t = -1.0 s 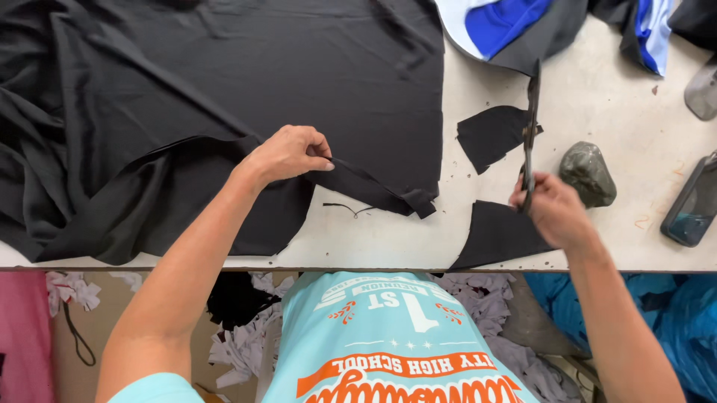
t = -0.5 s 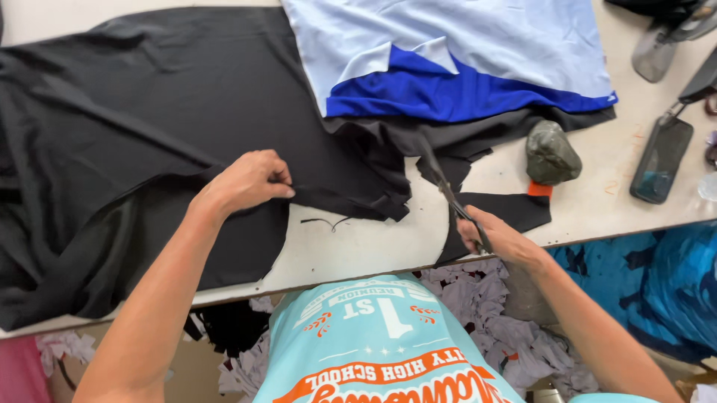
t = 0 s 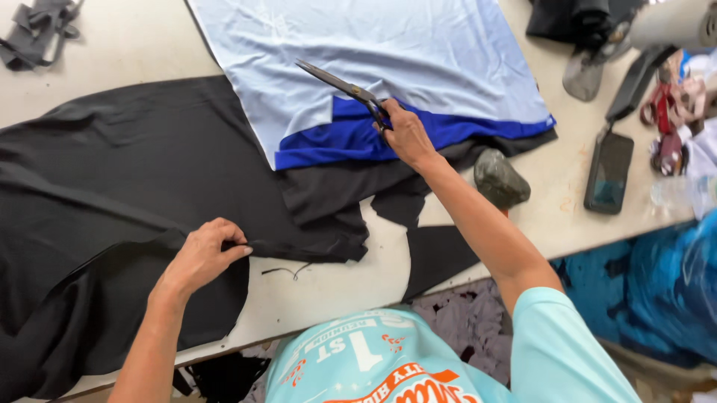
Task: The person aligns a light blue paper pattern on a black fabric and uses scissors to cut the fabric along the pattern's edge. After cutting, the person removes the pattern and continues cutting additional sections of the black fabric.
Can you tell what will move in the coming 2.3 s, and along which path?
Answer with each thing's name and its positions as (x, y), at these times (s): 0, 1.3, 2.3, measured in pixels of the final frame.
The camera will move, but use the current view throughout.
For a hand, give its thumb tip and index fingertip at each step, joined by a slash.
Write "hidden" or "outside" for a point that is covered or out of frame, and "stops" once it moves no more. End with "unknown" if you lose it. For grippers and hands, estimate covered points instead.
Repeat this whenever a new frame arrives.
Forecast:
large metal scissors: (356, 93) (286, 273) (368, 289)
light blue, royal blue and black fabric stack: (387, 90) (402, 152) (402, 152)
left hand: (247, 253)/(241, 250) (244, 250)/(241, 244) (264, 256)/(262, 252)
right hand: (382, 124)/(382, 106) (292, 324)/(323, 295) (382, 343)/(404, 308)

